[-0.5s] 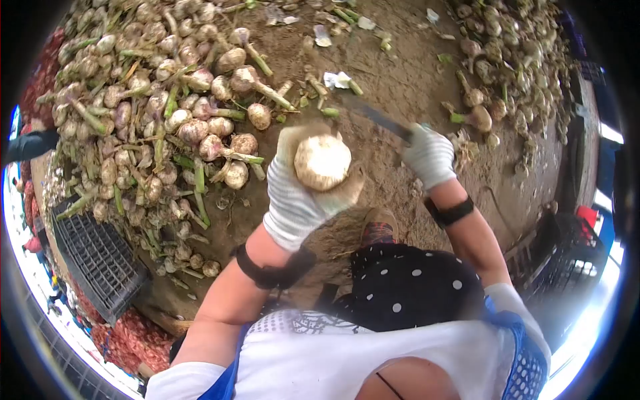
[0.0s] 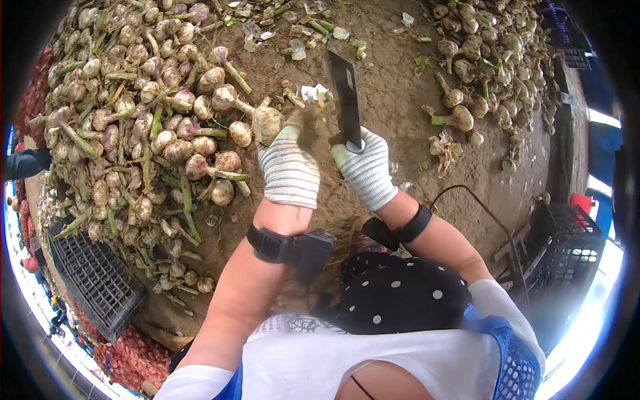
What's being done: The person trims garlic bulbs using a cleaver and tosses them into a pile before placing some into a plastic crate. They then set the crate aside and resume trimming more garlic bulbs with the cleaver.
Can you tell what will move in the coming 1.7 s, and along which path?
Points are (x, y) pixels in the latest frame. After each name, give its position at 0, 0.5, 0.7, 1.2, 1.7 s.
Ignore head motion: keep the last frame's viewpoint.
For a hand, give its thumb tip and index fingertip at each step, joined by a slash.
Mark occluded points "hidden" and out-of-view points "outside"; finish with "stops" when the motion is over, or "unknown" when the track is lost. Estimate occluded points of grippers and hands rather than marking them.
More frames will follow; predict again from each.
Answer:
metal cleaver: (345, 98) (388, 109) (367, 108) (313, 154) (294, 179)
trimmed white garlic bulb: (266, 124) hidden hidden hidden (253, 153)
brownish garlic bulb with stalk: (225, 97) (213, 95) (256, 98) (283, 132) (286, 153)
left hand: (296, 122)/(300, 117) (244, 73)/(193, 81) (272, 118)/(256, 97) (293, 153)/(281, 120) (313, 178)/(306, 161)
right hand: (334, 149)/(333, 142) (372, 150)/(373, 146) (361, 150)/(360, 146) (358, 164)/(364, 156) (335, 173)/(340, 164)

